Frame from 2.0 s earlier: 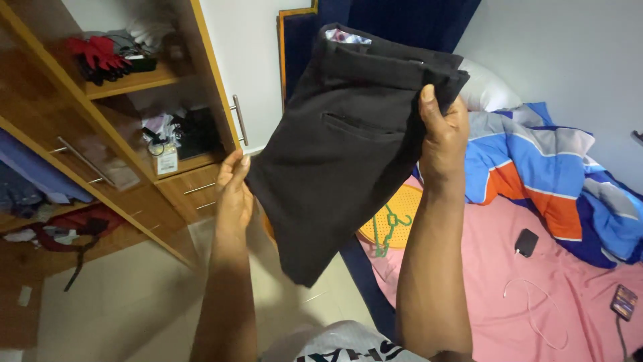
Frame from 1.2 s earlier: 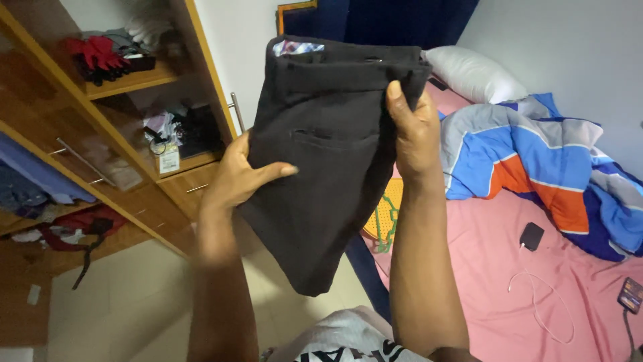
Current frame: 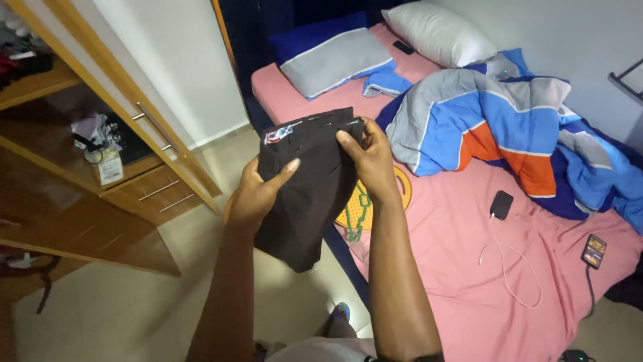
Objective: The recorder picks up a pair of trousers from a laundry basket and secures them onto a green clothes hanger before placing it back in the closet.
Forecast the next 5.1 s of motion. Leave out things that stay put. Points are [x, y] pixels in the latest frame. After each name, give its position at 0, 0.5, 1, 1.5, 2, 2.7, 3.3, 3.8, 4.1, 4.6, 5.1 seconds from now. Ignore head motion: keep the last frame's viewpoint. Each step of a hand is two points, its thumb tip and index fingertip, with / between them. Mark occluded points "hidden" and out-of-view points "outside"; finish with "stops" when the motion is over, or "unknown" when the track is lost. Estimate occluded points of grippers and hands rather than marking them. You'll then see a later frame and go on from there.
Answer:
black trousers: [306, 191] [319, 200] [299, 246] [295, 255] [282, 218] [259, 201] [225, 214] [202, 207] [184, 196] [201, 208] [208, 225]
green plastic clothes hanger: [357, 209] [357, 209] [340, 214] [335, 206] [334, 161] [276, 114] [173, 128] [122, 119] [64, 121] [56, 153] [77, 163]
left hand: [299, 165]/[296, 152] [310, 187]/[304, 185] [285, 255]/[280, 254] [284, 263]/[273, 262] [269, 211]/[263, 208] [228, 160]/[231, 155] [193, 149]/[206, 149] [159, 167]/[173, 151] [152, 180]/[171, 160] [142, 155]/[164, 144] [159, 153]/[178, 153]
right hand: [340, 135]/[344, 120] [360, 179]/[357, 181] [335, 236]/[335, 235] [338, 227]/[339, 227] [329, 186]/[334, 181] [323, 133]/[328, 115] [242, 135]/[240, 122] [216, 125]/[212, 125] [190, 126]/[185, 124] [180, 142]/[182, 146] [192, 154]/[195, 150]

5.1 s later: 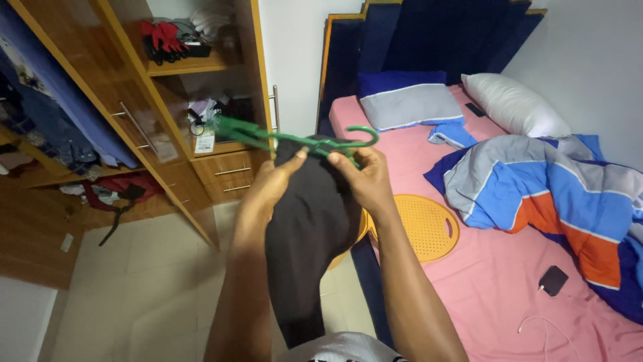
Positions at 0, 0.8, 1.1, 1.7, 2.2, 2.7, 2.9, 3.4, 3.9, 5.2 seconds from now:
black trousers: [309, 221] [308, 203] [304, 211] [303, 216] [302, 215] [309, 211] [313, 223] [324, 216] [305, 222] [256, 184]
green plastic clothes hanger: [301, 141] [301, 171] [300, 178] [287, 174] [305, 149] [302, 176] [321, 174] [328, 170] [318, 144] [351, 165]
left hand: [300, 151]/[300, 156] [295, 174]/[296, 153] [281, 181]/[284, 163] [263, 200]/[256, 212] [228, 230]/[246, 192] [248, 164]/[241, 144] [301, 173]/[278, 151] [315, 168]/[313, 175] [306, 156]/[292, 159] [212, 163]/[221, 149]
right hand: [330, 159]/[332, 156] [334, 158]/[360, 140] [328, 174]/[346, 136] [314, 165]/[336, 132] [335, 145]/[352, 124] [331, 158]/[344, 135] [320, 165]/[332, 143] [325, 148]/[335, 129] [314, 143]/[315, 131] [351, 147]/[349, 146]

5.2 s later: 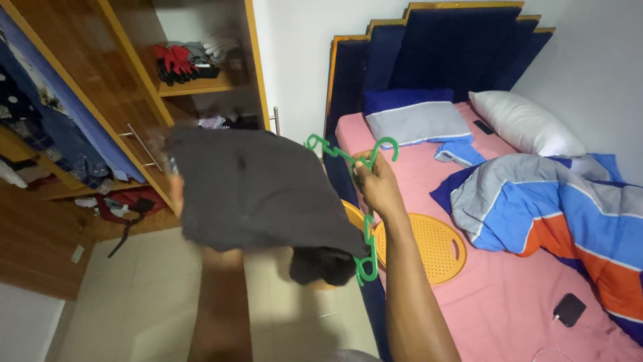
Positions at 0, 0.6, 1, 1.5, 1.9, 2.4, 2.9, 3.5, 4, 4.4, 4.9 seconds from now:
black trousers: [266, 196] [278, 218] [303, 227] [314, 219] [313, 217] [307, 212] [312, 216] [314, 243] [319, 214] [318, 220] [320, 232]
green plastic clothes hanger: [357, 181] [330, 155] [332, 157] [338, 160] [338, 158] [347, 150] [338, 163] [335, 165] [316, 140] [303, 140] [313, 147]
left hand: [225, 175]/[235, 162] [224, 251]/[239, 216] [237, 227]/[266, 218] [283, 165]/[284, 178] [290, 163]/[278, 177] [268, 172]/[273, 173] [270, 160]/[270, 169] [299, 179]/[274, 184] [275, 163]/[255, 175] [262, 162]/[249, 174] [275, 173]/[263, 188]
right hand: [358, 164]/[355, 163] [329, 151]/[328, 145] [335, 146]/[344, 142] [338, 150]/[353, 146] [338, 147]/[349, 151] [356, 133]/[360, 139] [336, 152]/[348, 165] [328, 158]/[344, 150] [371, 158]/[374, 163] [351, 180]/[349, 177] [365, 171]/[353, 171]

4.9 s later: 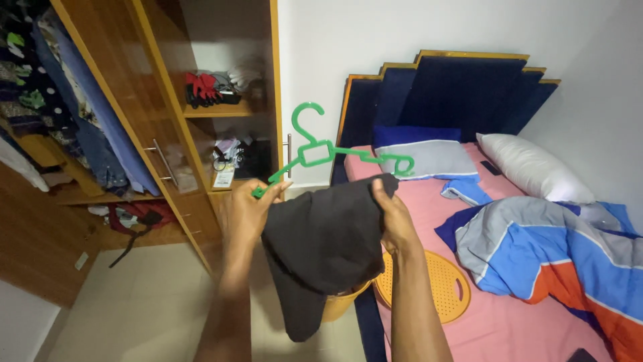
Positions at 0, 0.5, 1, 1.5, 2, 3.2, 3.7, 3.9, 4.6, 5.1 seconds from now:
black trousers: [323, 241] [322, 238] [307, 207] [334, 240] [335, 224] [342, 207] [346, 229] [352, 207] [350, 246] [324, 217]
green plastic clothes hanger: [321, 161] [325, 160] [337, 153] [336, 160] [359, 144] [368, 146] [382, 157] [391, 156] [384, 165] [367, 159]
left hand: [285, 182]/[273, 196] [294, 182]/[276, 195] [329, 215]/[318, 195] [301, 197]/[291, 185] [319, 201]/[315, 192] [335, 190]/[312, 195] [343, 208]/[344, 203] [363, 215]/[337, 207] [332, 179]/[339, 181] [297, 168]/[300, 164]
right hand: [370, 185]/[359, 186] [371, 187]/[386, 189] [328, 172]/[332, 168] [351, 164]/[359, 174] [380, 151]/[387, 161] [387, 149]/[386, 150] [400, 155]/[402, 162] [412, 156]/[414, 164] [400, 163]/[404, 170] [384, 156]/[389, 163]

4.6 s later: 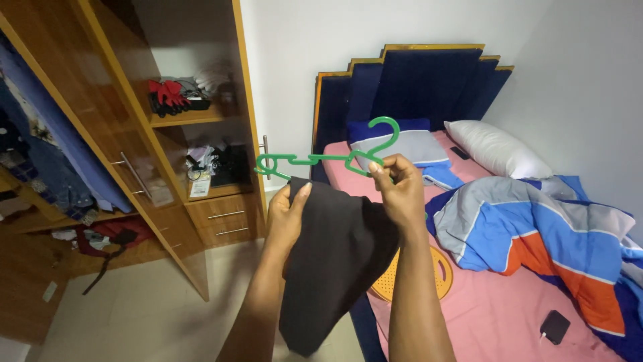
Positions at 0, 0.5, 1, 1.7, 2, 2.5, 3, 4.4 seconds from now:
black trousers: [332, 251] [303, 225] [283, 253] [228, 277] [171, 318] [20, 360] outside outside
green plastic clothes hanger: [357, 169] [339, 165] [301, 162] [211, 185] [160, 203] outside outside outside
left hand: [308, 187]/[314, 189] [272, 179]/[274, 175] [244, 195]/[244, 192] [182, 203]/[178, 201] [164, 234]/[159, 223] [6, 271]/[7, 250] outside outside
right hand: [371, 166]/[375, 172] [355, 160]/[361, 167] [317, 154]/[323, 161] [226, 182]/[233, 186] [165, 213]/[167, 201] outside outside outside

